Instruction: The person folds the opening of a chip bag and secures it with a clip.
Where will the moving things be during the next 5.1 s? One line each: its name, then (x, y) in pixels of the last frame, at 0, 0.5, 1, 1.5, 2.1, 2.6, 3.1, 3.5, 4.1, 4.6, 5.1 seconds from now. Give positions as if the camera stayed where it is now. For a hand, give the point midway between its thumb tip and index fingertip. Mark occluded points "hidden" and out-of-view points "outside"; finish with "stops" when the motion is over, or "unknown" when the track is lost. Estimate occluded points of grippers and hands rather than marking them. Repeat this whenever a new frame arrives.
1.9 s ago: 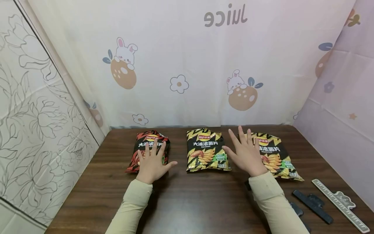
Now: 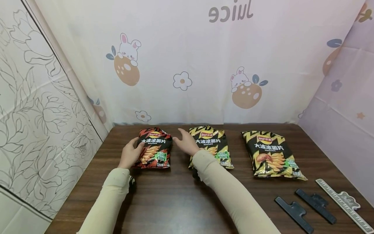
red and black Lay's chip bag: (153, 150) (153, 149) (153, 150) (153, 150) (154, 151) (156, 153) (158, 153) (160, 155) (162, 156) (165, 159) (169, 161)
left hand: (145, 140) (145, 139) (145, 139) (145, 139) (146, 140) (147, 141) (149, 141) (150, 142) (153, 146) (157, 148) (161, 150)
right hand: (181, 133) (178, 137) (176, 140) (177, 140) (179, 140) (180, 141) (180, 144) (181, 144) (184, 145) (187, 146) (192, 148)

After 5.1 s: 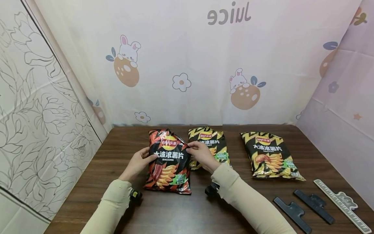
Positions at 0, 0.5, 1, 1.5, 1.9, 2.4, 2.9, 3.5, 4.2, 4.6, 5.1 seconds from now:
red and black Lay's chip bag: (168, 162) (173, 162) (179, 163) (185, 164) (190, 164) (195, 165) stops
left hand: (160, 151) (165, 153) (171, 154) (178, 155) (183, 157) (188, 158) (189, 158) (188, 159) (188, 159) (187, 158) (177, 147)
right hand: (191, 149) (196, 150) (203, 150) (209, 152) (215, 152) (220, 152) (221, 152) (223, 150) stops

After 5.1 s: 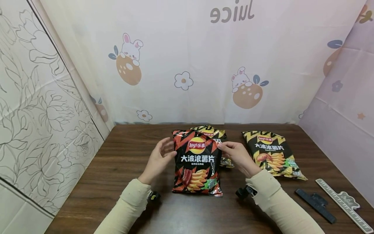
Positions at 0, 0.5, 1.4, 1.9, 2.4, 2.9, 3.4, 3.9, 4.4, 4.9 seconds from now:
left hand: (179, 145) (182, 130) (204, 128) (206, 132) (207, 133) (207, 133) (207, 133) (206, 133) stops

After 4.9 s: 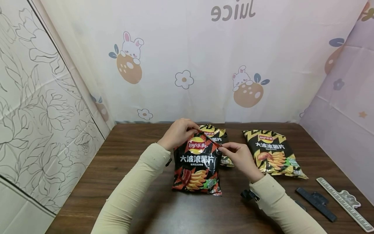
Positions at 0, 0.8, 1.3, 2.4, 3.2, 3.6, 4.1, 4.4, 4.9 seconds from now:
right hand: (225, 149) (226, 149) (226, 149) (222, 145) (220, 150) (220, 150) (222, 151) (225, 150) (246, 152)

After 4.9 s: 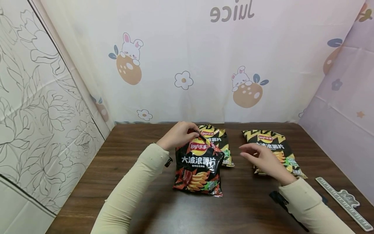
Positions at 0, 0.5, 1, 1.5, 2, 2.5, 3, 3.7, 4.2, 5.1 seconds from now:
right hand: (246, 152) (277, 157) (295, 168) (298, 180) (300, 187) (303, 190) (299, 186) (295, 197) (298, 205) (297, 203)

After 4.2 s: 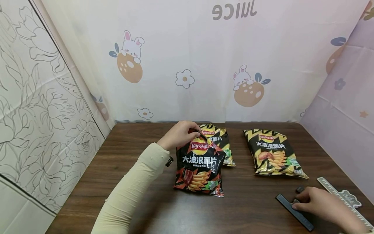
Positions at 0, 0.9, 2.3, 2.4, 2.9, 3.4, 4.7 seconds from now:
black bag clip: (295, 211) (294, 210) (273, 164) (269, 160) (248, 141) (230, 132) (216, 138)
right hand: (299, 205) (298, 203) (281, 159) (278, 155) (259, 136) (241, 127) (225, 134)

